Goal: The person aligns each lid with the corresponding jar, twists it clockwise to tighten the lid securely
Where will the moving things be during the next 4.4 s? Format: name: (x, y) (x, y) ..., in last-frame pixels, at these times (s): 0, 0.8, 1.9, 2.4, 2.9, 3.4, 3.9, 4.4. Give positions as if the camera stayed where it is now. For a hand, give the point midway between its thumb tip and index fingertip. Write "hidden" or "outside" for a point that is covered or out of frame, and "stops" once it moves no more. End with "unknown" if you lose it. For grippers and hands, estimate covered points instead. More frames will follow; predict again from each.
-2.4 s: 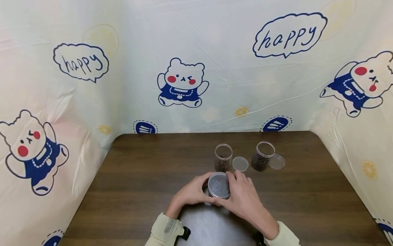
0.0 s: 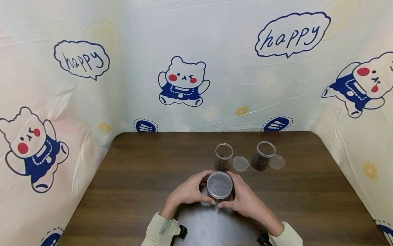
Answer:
wide clear jar with label: (219, 191) (214, 187) (184, 163) (174, 161) stops
wide clear plastic lid: (219, 184) (214, 181) (183, 156) (174, 155) stops
left hand: (211, 189) (205, 185) (173, 163) (163, 161) (161, 160) stops
right hand: (217, 188) (211, 187) (181, 162) (172, 159) (170, 159) (171, 158) (170, 158) (175, 159)

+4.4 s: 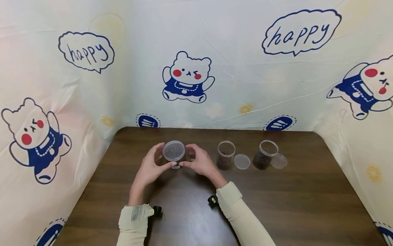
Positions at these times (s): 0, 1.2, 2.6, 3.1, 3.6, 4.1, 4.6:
small clear jar of brown beans: (225, 155) (225, 155) (225, 155) (224, 155) (223, 163) (216, 181) (217, 184)
small clear plastic lid: (242, 161) hidden (239, 160) (237, 161) (236, 171) (234, 188) (234, 191)
left hand: (163, 154) (205, 151) (221, 154) (220, 154) (219, 163) (212, 181) (212, 184)
right hand: (177, 155) (226, 164) (230, 161) (231, 160) (229, 169) (227, 186) (226, 190)

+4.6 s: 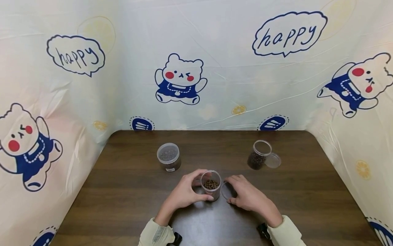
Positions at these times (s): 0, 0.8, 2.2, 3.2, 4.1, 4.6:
small clear plastic lid: (228, 191) (230, 191) (231, 190) (231, 175) (215, 179) (214, 179)
right hand: (221, 190) (227, 190) (226, 190) (221, 177) (207, 181) (207, 182)

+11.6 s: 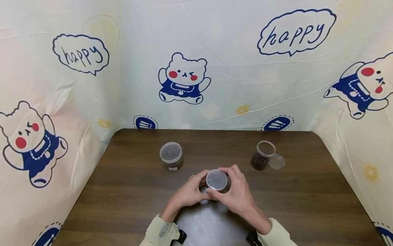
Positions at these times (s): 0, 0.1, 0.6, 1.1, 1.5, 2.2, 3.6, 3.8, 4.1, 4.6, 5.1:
small clear jar of brown beans: (216, 186) (216, 186) (216, 186) (216, 185) (216, 185) (219, 176) (217, 156) stops
small clear plastic lid: (217, 180) (217, 179) (217, 179) (217, 179) (216, 179) (220, 170) (217, 150) stops
left hand: (212, 187) (211, 187) (210, 186) (208, 186) (208, 185) (210, 175) (209, 155) (209, 155) (209, 155) (208, 155) (208, 152)
right hand: (207, 180) (208, 181) (208, 182) (212, 189) (213, 189) (216, 180) (214, 160) stops

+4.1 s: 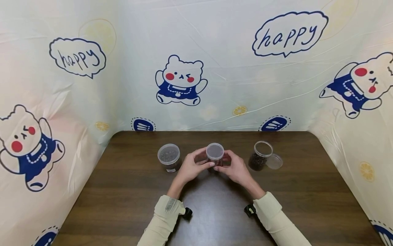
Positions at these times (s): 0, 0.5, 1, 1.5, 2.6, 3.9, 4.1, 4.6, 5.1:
left hand: (207, 156) (206, 156) (206, 153) (211, 147) (248, 149) (257, 153) stops
right hand: (212, 161) (212, 161) (213, 161) (219, 161) (268, 151) (269, 162) stops

